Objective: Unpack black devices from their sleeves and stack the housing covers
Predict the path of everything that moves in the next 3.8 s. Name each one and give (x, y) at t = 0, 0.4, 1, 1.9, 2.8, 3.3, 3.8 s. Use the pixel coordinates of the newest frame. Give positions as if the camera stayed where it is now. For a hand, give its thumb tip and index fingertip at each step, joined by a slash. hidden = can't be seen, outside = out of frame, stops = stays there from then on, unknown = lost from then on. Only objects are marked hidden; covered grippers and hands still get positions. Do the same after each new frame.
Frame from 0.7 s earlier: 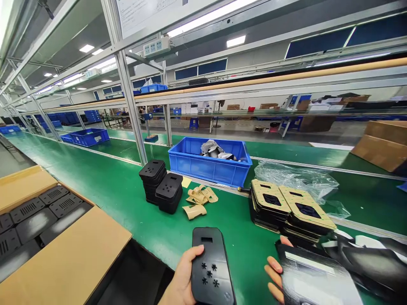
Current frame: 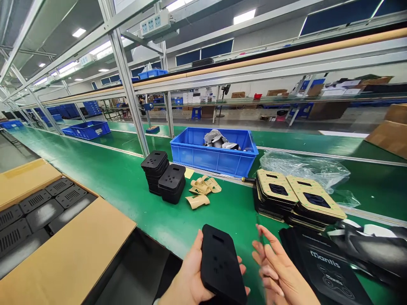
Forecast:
black Mantis cover panel: (265, 261) (232, 267) (231, 267) (233, 268) (227, 251) (262, 250) (340, 269)
left hand: (202, 227)/(234, 249) (204, 230)/(245, 250) (205, 228)/(252, 251) (233, 258)/(211, 220) (209, 232)/(208, 218) (234, 267)/(246, 284) (224, 255)/(225, 251)
right hand: (263, 244)/(259, 228) (243, 241)/(239, 226) (235, 248)/(238, 225) (240, 253)/(243, 228) unknown

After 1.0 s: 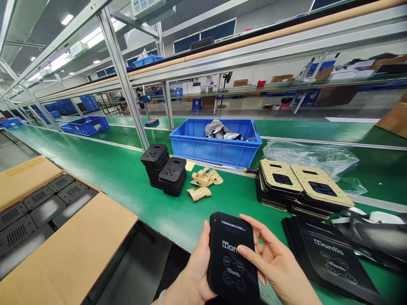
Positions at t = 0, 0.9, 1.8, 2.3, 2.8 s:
black Mantis cover panel: (233, 258) (236, 259) (229, 242) (265, 240) (345, 258)
left hand: (206, 220)/(255, 241) (236, 250)/(212, 212) (211, 224)/(209, 210) (236, 258)/(248, 273) (226, 245)/(227, 242)

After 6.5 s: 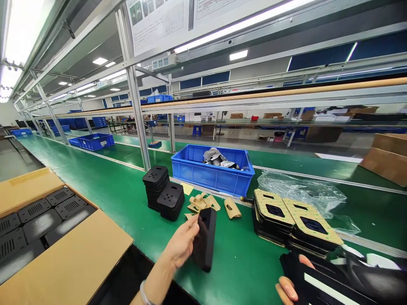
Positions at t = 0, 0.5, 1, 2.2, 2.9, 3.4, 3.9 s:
black Mantis cover panel: hidden hidden (231, 294) (229, 291) (221, 277) (248, 280) (344, 301)
black perforated plate: (205, 239) (222, 288) hidden hidden hidden hidden hidden
left hand: (202, 224)/(201, 216) (209, 256)/(238, 282) (205, 253)/(245, 275) (222, 271)/(214, 243) (211, 254)/(212, 239) (236, 297)/outside (214, 264)/(213, 278)

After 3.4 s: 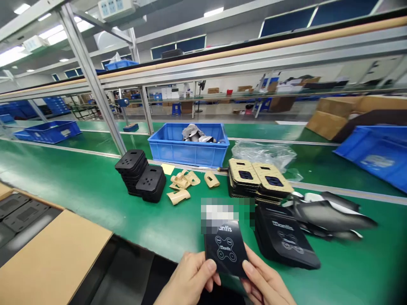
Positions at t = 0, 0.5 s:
black Mantis cover panel: (224, 240) (292, 232)
left hand: (214, 259)/(220, 285) (195, 233)/(196, 244)
right hand: (250, 254)/(240, 239) (328, 250)/(311, 252)

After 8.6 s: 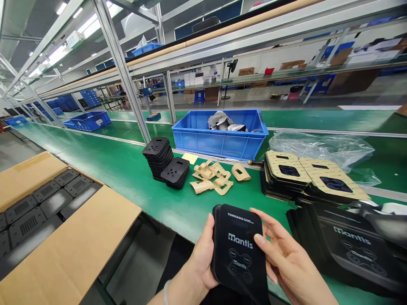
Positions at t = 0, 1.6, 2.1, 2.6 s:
black Mantis cover panel: (240, 252) (231, 245) (247, 232) (265, 230)
left hand: (210, 214)/(250, 228) (228, 230)/(212, 199) (223, 224)/(235, 231) (243, 245)/(256, 269)
right hand: (253, 230)/(252, 210) (268, 240)/(253, 223) unknown

